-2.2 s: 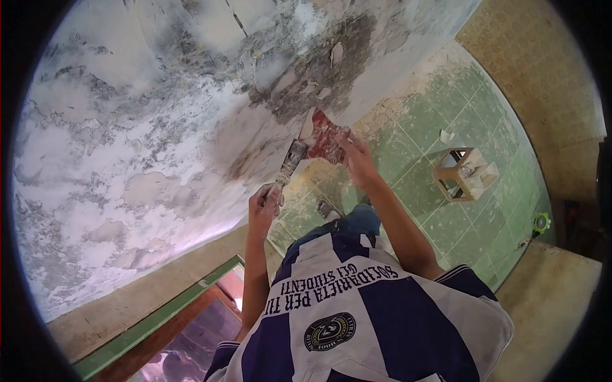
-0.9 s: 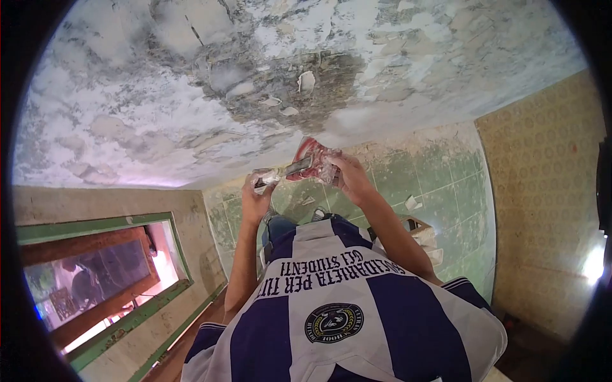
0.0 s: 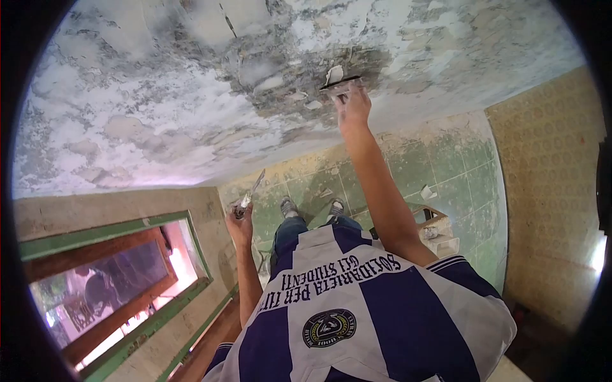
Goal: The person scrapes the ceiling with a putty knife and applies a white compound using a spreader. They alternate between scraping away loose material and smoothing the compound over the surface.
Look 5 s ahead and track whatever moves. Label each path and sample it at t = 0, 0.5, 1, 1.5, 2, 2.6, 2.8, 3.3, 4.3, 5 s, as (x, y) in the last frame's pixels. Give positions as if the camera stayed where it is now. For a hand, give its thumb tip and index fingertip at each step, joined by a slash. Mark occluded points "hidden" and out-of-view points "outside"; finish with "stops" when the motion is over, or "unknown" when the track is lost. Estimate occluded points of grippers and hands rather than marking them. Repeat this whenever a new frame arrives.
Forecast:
narrow metal putty knife: (249, 196) (229, 171) (248, 154) (276, 142) (325, 104) (362, 63) (366, 103) (289, 152) (249, 164) (288, 167)
red plastic spreader: (342, 88) (336, 82) (303, 125) (328, 116) (375, 106) (393, 111) (392, 107) (388, 71) (345, 97) (375, 97)
left hand: (250, 204)/(244, 201) (233, 175)/(230, 168) (231, 168)/(238, 167) (260, 156)/(268, 157) (319, 117)/(322, 122) (354, 54)/(357, 54) (367, 117)/(363, 104) (297, 169)/(292, 156) (246, 185)/(250, 167) (291, 186)/(288, 170)
right hand: (352, 82)/(352, 79) (361, 97)/(358, 86) (325, 137)/(321, 129) (345, 126)/(340, 123) (393, 114)/(388, 110) (410, 116)/(402, 111) (407, 113)/(400, 110) (383, 93)/(389, 76) (337, 122)/(340, 103) (377, 119)/(374, 102)

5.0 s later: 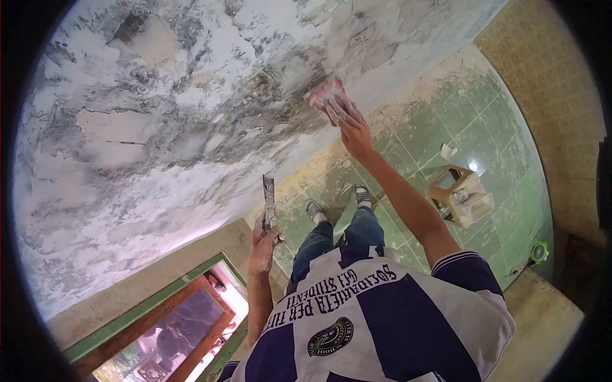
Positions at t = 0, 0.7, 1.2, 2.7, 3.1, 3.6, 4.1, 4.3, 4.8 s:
narrow metal putty knife: (270, 208) (283, 201) (316, 209) (279, 219) (288, 220) (282, 213) (268, 216) (265, 221) (227, 225)
red plastic spreader: (328, 98) (337, 128) (329, 145) (314, 196) (308, 189) (314, 192) (305, 182) (290, 158) (257, 99)
left hand: (278, 227)/(272, 210) (296, 228)/(286, 208) (311, 233)/(311, 221) (280, 245)/(288, 236) (286, 249)/(295, 242) (292, 237)/(285, 226) (268, 229)/(261, 221) (270, 235)/(262, 226) (233, 237)/(224, 226)
right hand: (340, 121)/(328, 106) (347, 145)/(337, 134) (357, 142)/(349, 137) (335, 187)/(334, 185) (334, 173)/(327, 171) (342, 176)/(333, 176) (338, 171)/(322, 168) (331, 156)/(314, 147) (273, 128)/(252, 119)

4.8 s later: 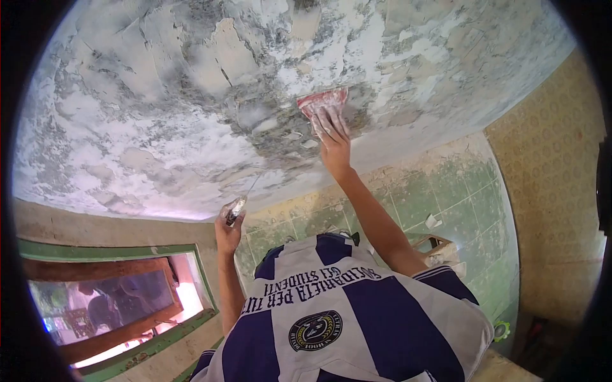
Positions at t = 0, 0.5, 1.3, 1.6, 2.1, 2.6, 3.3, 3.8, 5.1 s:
narrow metal putty knife: (242, 201) (225, 189) (293, 188) (309, 188) (322, 183) (334, 183) (326, 199) (327, 198) (299, 209)
red plastic spreader: (323, 106) (327, 103) (344, 148) (352, 157) (360, 162) (360, 187) (379, 149) (381, 153) (342, 189)
left hand: (243, 214)/(239, 201) (229, 197)/(227, 187) (277, 208)/(282, 199) (297, 206)/(302, 200) (309, 201)/(315, 199) (321, 202)/(326, 199) (314, 219)/(317, 212) (315, 219)/(318, 212) (301, 217)/(300, 204)
right hand: (323, 133)/(314, 118) (328, 134)/(317, 118) (366, 154)/(360, 146) (373, 156)/(365, 153) (375, 162)/(370, 161) (374, 179)/(370, 178) (404, 152)/(398, 145) (403, 157)/(398, 152) (365, 183)/(358, 181)

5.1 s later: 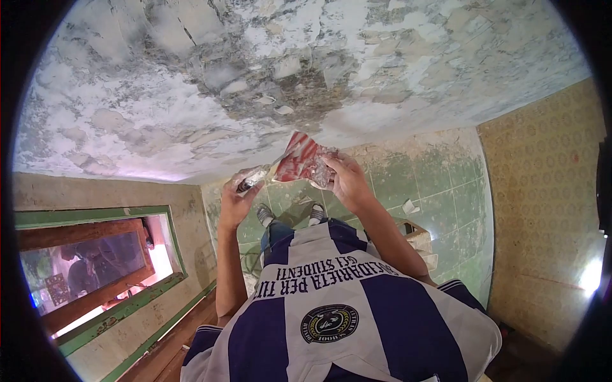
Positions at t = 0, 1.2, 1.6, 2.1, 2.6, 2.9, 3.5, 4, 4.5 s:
narrow metal putty knife: (258, 177) (181, 174) (177, 168) (180, 165) (181, 169) (183, 164) (181, 168) (183, 167) (188, 162)
red plastic spreader: (303, 160) (250, 98) (265, 110) (273, 131) (247, 97) (288, 136) (262, 125) (251, 99) (246, 104)
left hand: (260, 185)/(259, 171) (176, 185)/(175, 177) (172, 176)/(171, 166) (174, 175)/(174, 165) (175, 179)/(175, 168) (177, 173)/(178, 162) (174, 177)/(175, 166) (176, 177)/(177, 166) (180, 171)/(180, 160)
right hand: (329, 157)/(322, 154) (253, 100)/(254, 95) (272, 106)/(271, 108) (280, 132)/(277, 132) (261, 99)/(259, 98) (293, 134)/(291, 132) (267, 131)/(269, 126) (259, 102)/(259, 98) (247, 97)/(249, 97)

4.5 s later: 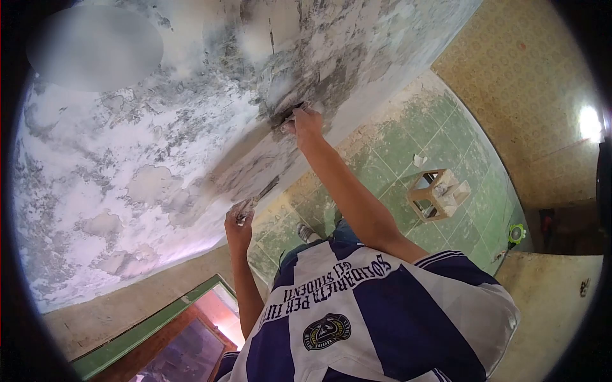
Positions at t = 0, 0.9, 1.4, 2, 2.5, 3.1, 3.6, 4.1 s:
narrow metal putty knife: (256, 199) (253, 201) (246, 198) (261, 197) (258, 167) (274, 165) (285, 177) (286, 164)
red plastic spreader: (294, 117) (291, 143) (285, 172) (301, 152) (315, 157) (348, 127) (330, 93) (366, 98)
left hand: (252, 213)/(246, 202) (243, 227)/(247, 214) (233, 222)/(242, 213) (246, 219)/(254, 213) (254, 192)/(257, 187) (266, 182)/(268, 168) (284, 193)/(277, 183) (282, 179)/(275, 168)
right hand: (293, 110)/(293, 109) (317, 147)/(309, 143) (309, 167)/(300, 159) (321, 152)/(315, 146) (340, 154)/(331, 148) (370, 128)/(360, 126) (335, 82)/(334, 81) (373, 93)/(369, 93)

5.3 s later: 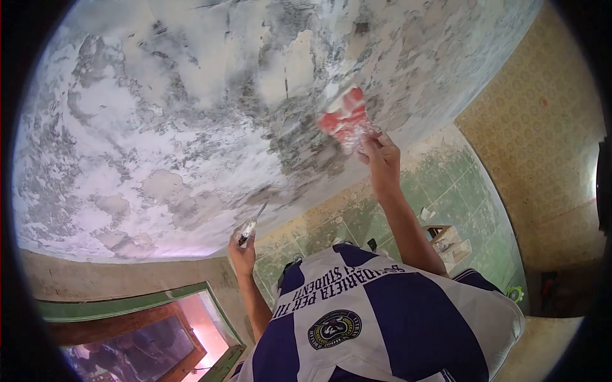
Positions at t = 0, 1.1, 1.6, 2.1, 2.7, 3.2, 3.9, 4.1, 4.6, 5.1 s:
narrow metal putty knife: (253, 222) (255, 236) (253, 238) (254, 235) (258, 232) (260, 233) (289, 213) (335, 206) (361, 200) (367, 189)
red plastic spreader: (347, 118) (349, 122) (348, 170) (311, 182) (312, 150) (358, 133) (359, 190) (377, 182) (389, 169) (386, 182)
left hand: (253, 233)/(247, 225) (251, 247)/(248, 236) (249, 248)/(247, 237) (252, 246)/(250, 234) (255, 244)/(253, 230) (257, 244)/(255, 232) (286, 228)/(286, 222) (325, 217)/(325, 211) (355, 211)/(355, 208) (360, 201)/(362, 202)
right hand: (366, 137)/(361, 130) (350, 149)/(350, 131) (348, 190)/(347, 175) (316, 199)/(309, 186) (315, 171)/(309, 156) (357, 160)/(359, 143) (372, 199)/(368, 194) (394, 190)/(388, 182) (403, 179)/(396, 176) (400, 185)/(393, 180)

